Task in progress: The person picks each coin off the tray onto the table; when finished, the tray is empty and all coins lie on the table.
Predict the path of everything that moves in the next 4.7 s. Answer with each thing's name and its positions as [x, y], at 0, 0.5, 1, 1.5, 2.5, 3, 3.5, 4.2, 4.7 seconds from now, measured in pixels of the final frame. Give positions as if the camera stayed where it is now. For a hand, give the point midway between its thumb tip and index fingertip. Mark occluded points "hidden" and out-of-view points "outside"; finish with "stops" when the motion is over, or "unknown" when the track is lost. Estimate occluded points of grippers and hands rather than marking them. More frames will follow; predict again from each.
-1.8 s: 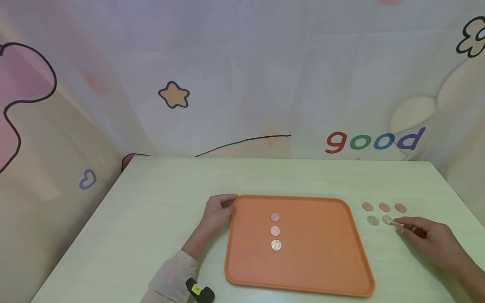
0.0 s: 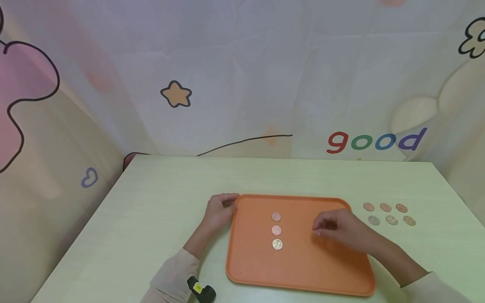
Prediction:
gold coin: [277, 244] [277, 244] [277, 244] [277, 246] [278, 247] [277, 245] [279, 245] [280, 244] [283, 236]
right hand: [312, 228] [286, 237] [277, 239] [277, 241] [278, 242] [275, 244] [277, 244] [278, 243] [281, 232]

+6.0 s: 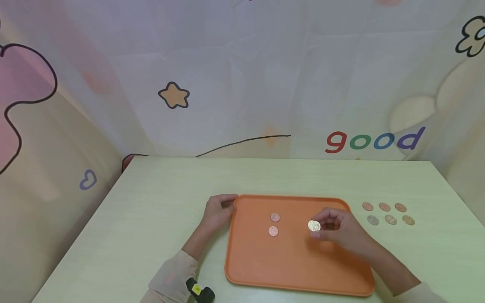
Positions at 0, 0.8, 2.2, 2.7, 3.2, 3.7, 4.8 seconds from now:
gold coin: [314, 226] [353, 224] [383, 236] stops
right hand: [309, 223] [345, 221] [374, 231] [371, 229] [372, 229] [373, 230] [377, 229]

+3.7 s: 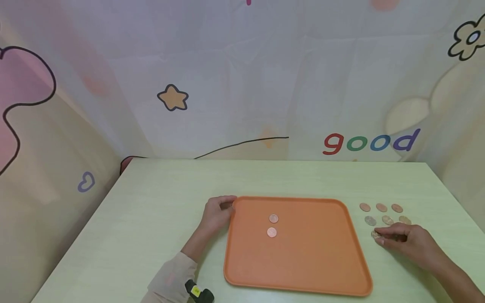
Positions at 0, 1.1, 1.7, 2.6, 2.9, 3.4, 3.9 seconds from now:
right hand: [370, 230] [374, 230] [351, 222] [300, 219] [291, 223] [275, 227] [272, 228]

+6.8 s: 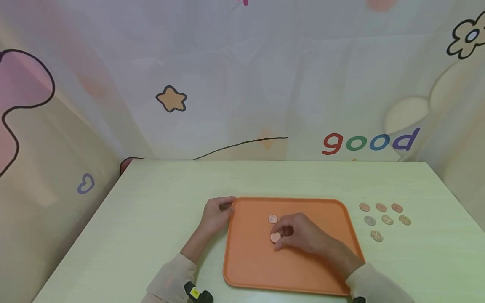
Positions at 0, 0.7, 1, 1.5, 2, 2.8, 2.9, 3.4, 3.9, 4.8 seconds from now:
copper coin: [275, 237] [276, 231] [277, 228] [287, 224] [308, 217] [357, 220] [363, 221] [394, 230] [396, 236] [393, 234]
right hand: [273, 237] [274, 228] [274, 226] [284, 221] [305, 212] [349, 218] [355, 219] [384, 228] stops

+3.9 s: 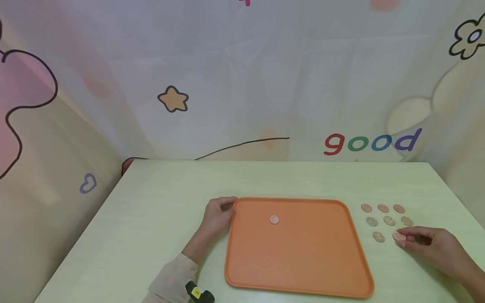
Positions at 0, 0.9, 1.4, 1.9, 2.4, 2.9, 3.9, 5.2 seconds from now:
right hand: [389, 232] [388, 231] [393, 230] [368, 231] [318, 220] [286, 219] [272, 214] [271, 217]

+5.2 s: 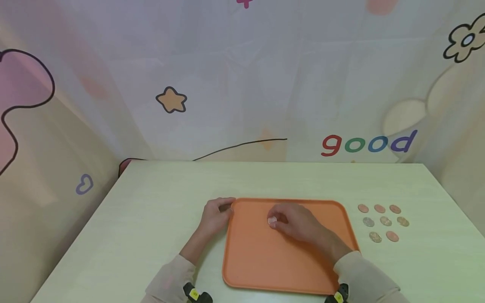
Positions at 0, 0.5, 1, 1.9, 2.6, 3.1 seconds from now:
copper coin: [272, 221] [273, 222] [274, 220] [321, 209] [408, 227] [413, 235]
right hand: [269, 218] [271, 218] [272, 216] [316, 206] [394, 224] [400, 229]

